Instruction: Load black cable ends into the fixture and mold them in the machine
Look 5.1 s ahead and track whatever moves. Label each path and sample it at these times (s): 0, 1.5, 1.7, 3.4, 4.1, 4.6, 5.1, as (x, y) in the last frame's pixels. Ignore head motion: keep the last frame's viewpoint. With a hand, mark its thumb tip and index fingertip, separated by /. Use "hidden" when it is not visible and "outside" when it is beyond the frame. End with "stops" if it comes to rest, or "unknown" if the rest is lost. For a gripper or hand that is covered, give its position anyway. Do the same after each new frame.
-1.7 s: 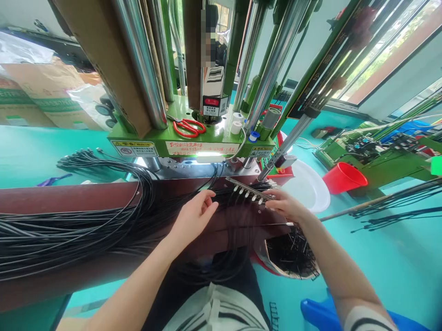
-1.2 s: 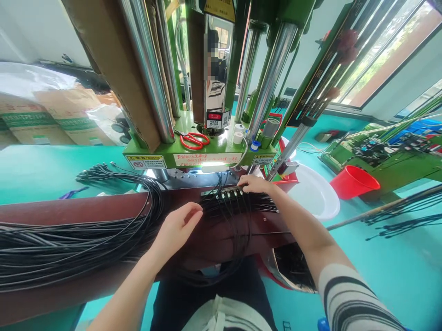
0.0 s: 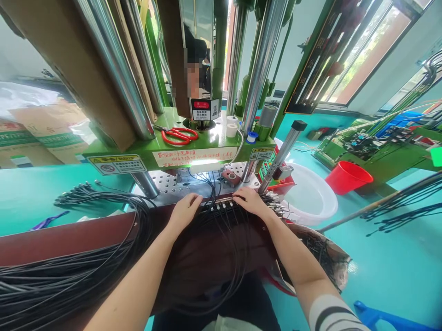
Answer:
metal fixture bar: hidden hidden hidden (207, 164) (195, 175) (207, 194) (212, 195)
bunch of black cables with molded ends: (215, 187) (215, 187) (215, 187) (228, 196) (218, 226) (29, 193) (94, 198)
left hand: (202, 197)/(201, 202) (201, 198)/(202, 203) (200, 199)/(200, 200) (221, 178)/(229, 179) (223, 236)/(224, 249) (32, 178)/(26, 182) (93, 189)/(98, 199)
right hand: (235, 198)/(233, 197) (206, 168)/(204, 171) (234, 187)/(231, 182) (224, 154)/(221, 160) (230, 166)/(230, 169) (239, 184)/(240, 181) (246, 190)/(239, 189)

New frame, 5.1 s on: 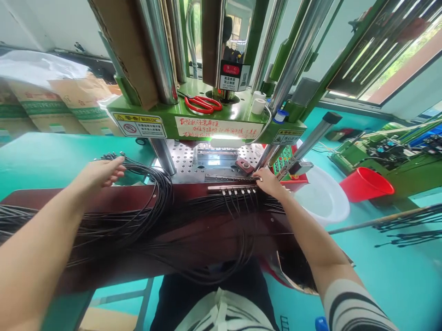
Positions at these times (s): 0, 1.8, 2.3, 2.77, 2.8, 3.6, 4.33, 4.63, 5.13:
metal fixture bar: (232, 188) (227, 158) (230, 157) (220, 155) (220, 155) (222, 155) hidden hidden hidden
bunch of black cables with metal plugs: (242, 225) (216, 190) (218, 190) (217, 187) (217, 187) (221, 183) (224, 183) (223, 184) (221, 181)
left hand: (122, 159)/(126, 169) (228, 162)/(229, 163) (229, 163)/(229, 165) (211, 158)/(207, 155) (211, 159)/(207, 154) (215, 154)/(211, 154) (220, 158)/(219, 159) (218, 156)/(218, 160) (220, 157)/(218, 155)

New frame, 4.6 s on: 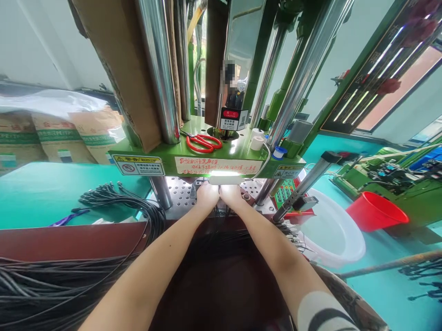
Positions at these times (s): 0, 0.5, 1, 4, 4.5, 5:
bunch of black cables with metal plugs: (221, 216) (219, 214) (219, 213) (217, 226) stops
right hand: (221, 186)/(220, 187) (222, 189)/(222, 185) (219, 186)/(220, 183) (292, 297)/(287, 281) (290, 297)/(288, 285) (292, 295)/(289, 285)

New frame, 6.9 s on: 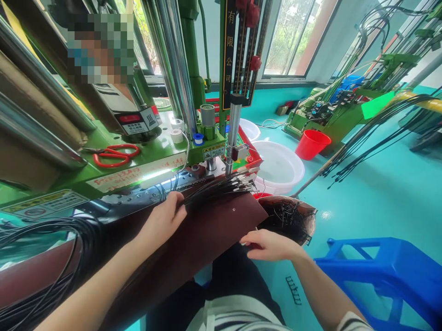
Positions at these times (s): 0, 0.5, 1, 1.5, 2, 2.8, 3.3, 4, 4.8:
bunch of black cables with metal plugs: (190, 198) (212, 201) (212, 202) (200, 208) (208, 215) (211, 229) (211, 229) (211, 229) hidden
left hand: (183, 205)/(183, 202) (201, 212)/(200, 221) (202, 211)/(198, 223) (184, 216)/(189, 214) (184, 219)/(189, 217) (192, 238)/(196, 229) (195, 244)/(197, 229) outside unknown
right hand: (251, 254)/(238, 245) (225, 181)/(216, 173) (235, 180)/(221, 176) (232, 191)/(226, 189) (235, 197)/(228, 201) (226, 197)/(221, 193) (225, 199)/(221, 196) (188, 215)/(191, 214) (171, 237)/(175, 226)

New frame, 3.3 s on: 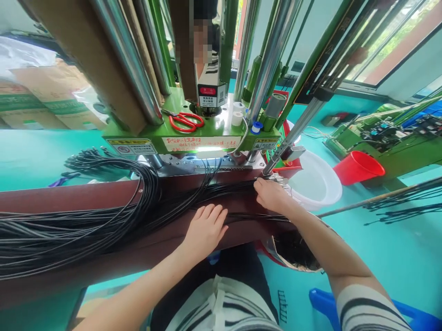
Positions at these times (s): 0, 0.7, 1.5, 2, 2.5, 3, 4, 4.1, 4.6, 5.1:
metal fixture bar: (218, 171) hidden hidden hidden hidden hidden hidden hidden hidden (229, 170)
bunch of black cables with metal plugs: (242, 218) (242, 218) hidden hidden hidden (249, 203) (257, 225) (256, 226) (250, 237) (229, 221)
left hand: (225, 225)/(229, 212) (78, 242)/(80, 223) unknown
right hand: (259, 195)/(256, 191) (224, 197)/(226, 197) (208, 210)/(210, 201) (245, 199)/(240, 195) (259, 208)/(255, 197) (264, 214)/(257, 207) (254, 214)/(237, 205) (259, 196)/(244, 185) (243, 205)/(227, 195) (243, 175)/(239, 173)

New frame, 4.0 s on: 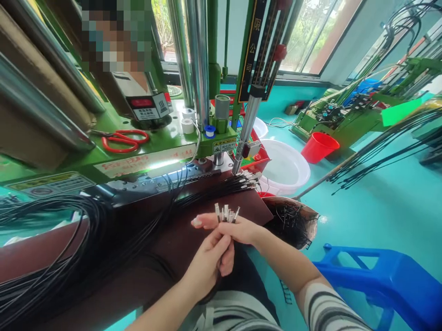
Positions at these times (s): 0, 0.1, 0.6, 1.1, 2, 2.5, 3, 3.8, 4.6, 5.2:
metal fixture bar: hidden hidden hidden (197, 178) (221, 195) (219, 194) (218, 196) (216, 196) (212, 199) (212, 204)
bunch of black cables with metal plugs: (225, 230) (227, 230) (220, 245) (200, 234) (217, 222) (215, 222) (212, 233) (210, 239) (210, 241) (208, 246)
left hand: (231, 234)/(232, 242) (234, 230)/(236, 238) (224, 218)/(226, 225) (206, 218)/(207, 224) (228, 217)/(223, 220) (223, 215)/(220, 221) (223, 211)/(217, 218) (212, 206)/(211, 214) (206, 206)/(205, 213) (208, 208)/(203, 213)
right hand: (217, 221)/(199, 216) (221, 201)/(205, 193) (206, 214)/(189, 208) (212, 179)/(208, 178) (232, 204)/(223, 198) (230, 208)/(223, 200) (231, 208)/(224, 198) (229, 209)/(223, 199) (228, 212)/(221, 202) (227, 213)/(218, 205)

